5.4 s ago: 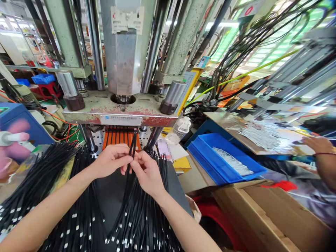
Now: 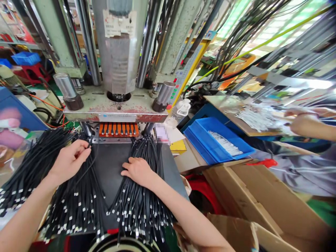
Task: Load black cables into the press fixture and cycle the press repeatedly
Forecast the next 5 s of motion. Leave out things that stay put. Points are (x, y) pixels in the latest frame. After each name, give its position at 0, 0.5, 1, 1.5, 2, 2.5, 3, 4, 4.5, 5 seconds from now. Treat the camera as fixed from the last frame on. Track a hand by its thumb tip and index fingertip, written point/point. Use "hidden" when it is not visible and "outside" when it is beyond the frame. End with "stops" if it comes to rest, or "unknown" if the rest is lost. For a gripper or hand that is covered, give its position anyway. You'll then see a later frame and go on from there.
bunch of black cables: (119, 128) (119, 128) (119, 128) (119, 128) (119, 128) (119, 128) (119, 128) (119, 128) (119, 128) (120, 136)
pair of black cables: (94, 172) (104, 178) (92, 181) (108, 178) (114, 160) (94, 165) (91, 170) stops
left hand: (89, 150)/(86, 149) (111, 149)/(106, 152) (99, 158)/(93, 161) (112, 150)/(110, 150) (111, 140)/(108, 151) (75, 142)/(73, 147) (66, 149)/(59, 146) unknown
right hand: (123, 172)/(126, 167) (148, 168)/(146, 167) (143, 169)/(140, 170) (123, 163)/(123, 160) (107, 146)/(108, 154) (101, 189)/(104, 195) (104, 142)/(100, 137) unknown

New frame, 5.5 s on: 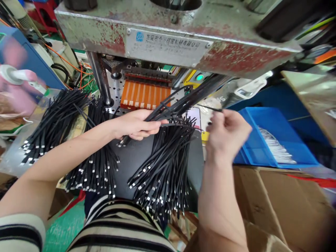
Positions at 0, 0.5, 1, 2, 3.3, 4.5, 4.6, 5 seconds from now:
bunch of black cables: (169, 112) (10, 77) (45, 118) hidden hidden hidden hidden hidden
pair of black cables: (95, 135) (95, 135) (94, 134) (116, 94) (128, 93) hidden hidden hidden
pair of black cables: hidden hidden hidden hidden hidden (133, 118) (130, 108) (133, 85)
left hand: (164, 127)/(165, 125) (40, 103)/(40, 91) (71, 130)/(59, 118) (128, 86)/(126, 73) (125, 79)/(128, 78) (152, 90)/(140, 98) (152, 71)/(140, 82) (140, 89)/(142, 76)
right hand: (214, 116)/(206, 115) (145, 151)/(140, 149) (106, 151)/(107, 151) (130, 89)/(130, 92) (144, 96)/(147, 97) (128, 129)/(126, 130) (125, 130)/(124, 133) (138, 84)/(141, 90)

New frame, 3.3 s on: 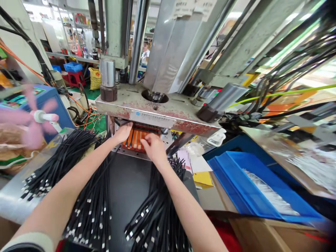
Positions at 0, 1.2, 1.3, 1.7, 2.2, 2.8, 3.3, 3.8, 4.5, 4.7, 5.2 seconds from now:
pair of black cables: hidden (147, 166) (142, 158) (140, 136) (139, 139) (137, 140) (145, 136) stops
pair of black cables: hidden hidden hidden hidden hidden hidden hidden hidden (163, 141) (159, 133) (148, 143)
left hand: (130, 126)/(131, 125) (149, 143)/(142, 146) (149, 134)/(142, 137) (141, 138)/(142, 130) (136, 161)/(140, 146) (145, 125)/(146, 124) (108, 151)/(104, 153) (143, 151)/(139, 153) (183, 120)/(185, 123) (171, 133)/(176, 127) (148, 154)/(151, 143)
right hand: (143, 140)/(146, 140) (132, 166)/(129, 167) (128, 167)/(127, 169) (139, 131)/(141, 135) (140, 135)/(139, 132) (141, 133)/(143, 134) (175, 178)/(176, 183) (172, 170)/(172, 175) (144, 157)/(144, 160) (149, 137)/(150, 140) (151, 135)/(149, 131)

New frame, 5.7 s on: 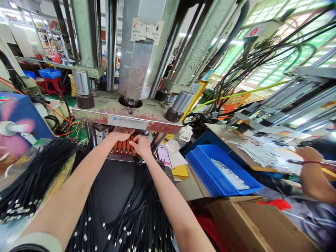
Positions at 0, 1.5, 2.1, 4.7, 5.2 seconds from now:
pair of black cables: (132, 144) hidden (130, 137) stops
pair of black cables: hidden (132, 161) (141, 149) (139, 140) (139, 140)
left hand: (134, 131)/(133, 128) (140, 151)/(132, 151) (137, 151)/(140, 147) outside outside
right hand: (131, 142)/(134, 142) (128, 168)/(126, 173) (138, 138)/(138, 141) unknown

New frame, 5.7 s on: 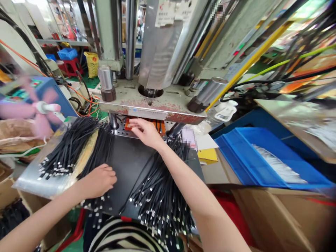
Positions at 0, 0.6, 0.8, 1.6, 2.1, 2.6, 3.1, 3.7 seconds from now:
pair of black cables: hidden hidden hidden (137, 148) (113, 154) (115, 157) stops
left hand: (113, 186)/(112, 187) (116, 143)/(112, 140) (112, 139)/(110, 140) (140, 124)/(138, 130) (98, 130)/(95, 133) (97, 130)/(92, 125) (158, 201)/(155, 180) (131, 131)/(133, 130)
right hand: (134, 130)/(129, 124) (152, 162)/(149, 163) (150, 158)/(148, 157) (132, 143)/(133, 142) (165, 168)/(159, 164) (179, 159)/(176, 158) (179, 156)/(177, 153) (191, 155)/(191, 153)

